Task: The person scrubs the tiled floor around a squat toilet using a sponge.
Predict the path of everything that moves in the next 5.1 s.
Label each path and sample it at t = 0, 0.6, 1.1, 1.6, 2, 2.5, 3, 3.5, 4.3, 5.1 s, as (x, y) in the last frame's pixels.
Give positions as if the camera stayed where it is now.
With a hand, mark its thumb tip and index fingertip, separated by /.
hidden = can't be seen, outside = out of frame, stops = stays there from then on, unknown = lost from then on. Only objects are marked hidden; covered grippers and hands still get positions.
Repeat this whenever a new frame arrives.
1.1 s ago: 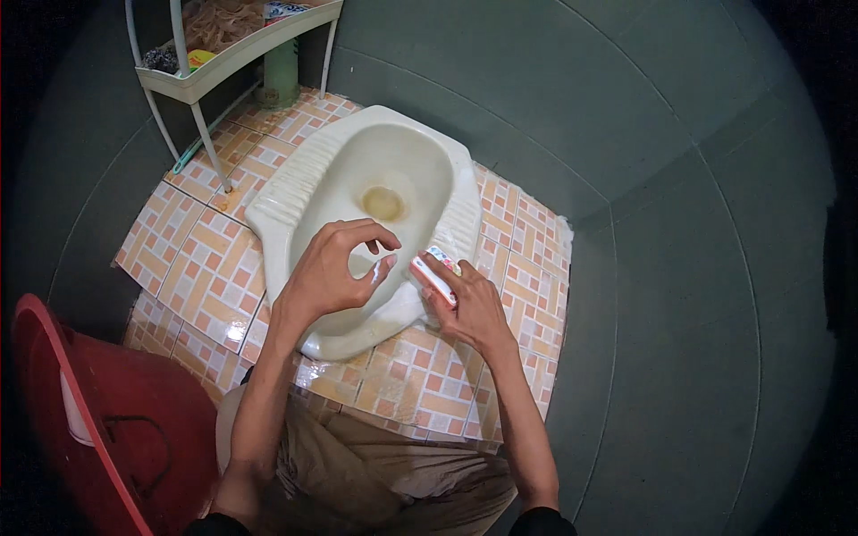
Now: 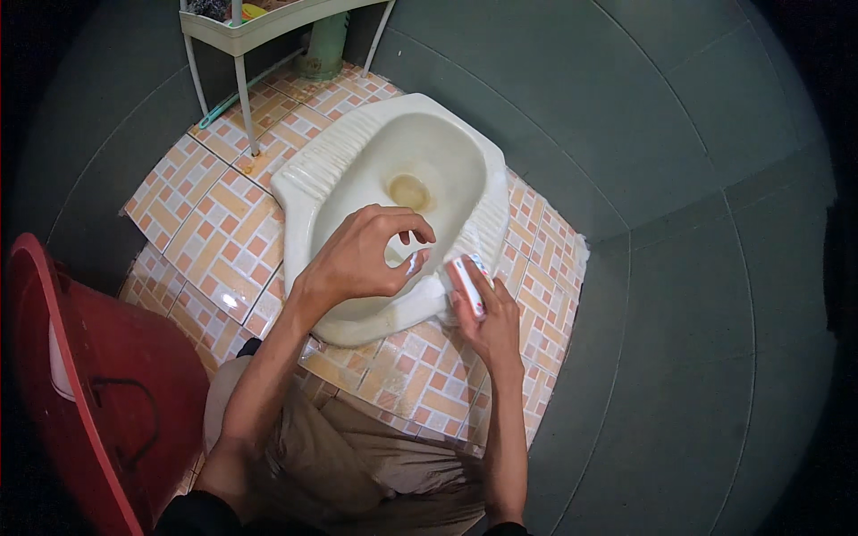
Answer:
white and red scrub brush: (468, 285) (465, 285) (487, 313) (450, 283) (484, 311) (461, 290) (484, 313) (454, 286) (473, 311) (483, 321)
right hand: (457, 299)/(467, 260) (451, 295)/(465, 256) (476, 320)/(491, 283) (440, 295)/(452, 255) (471, 319)/(486, 282) (449, 299)/(466, 262) (469, 318)/(490, 287) (441, 291)/(466, 260) (461, 317)/(488, 286) (470, 324)/(498, 294)

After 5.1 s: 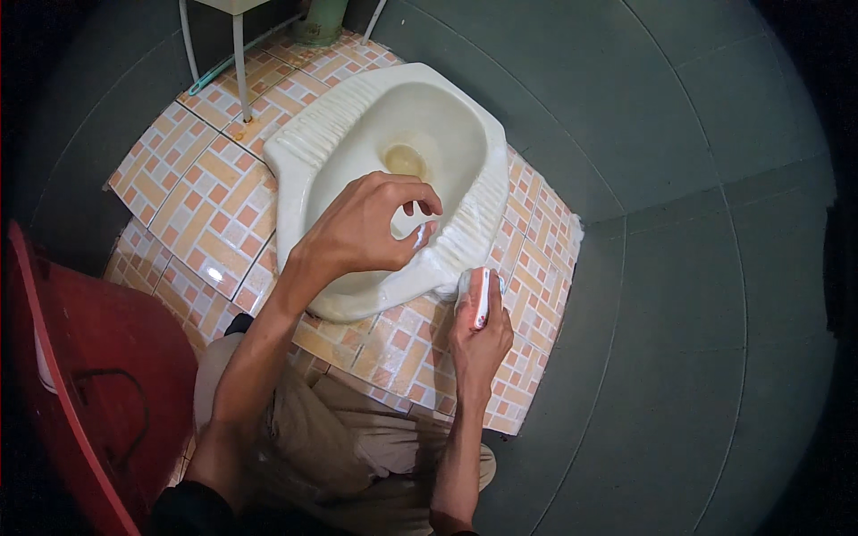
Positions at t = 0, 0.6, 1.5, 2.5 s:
white and red scrub brush: (481, 297) (449, 264) (457, 269) (465, 275)
right hand: (468, 300)/(497, 271) (436, 272)/(460, 237) (443, 275)/(469, 242) (447, 281)/(471, 244)

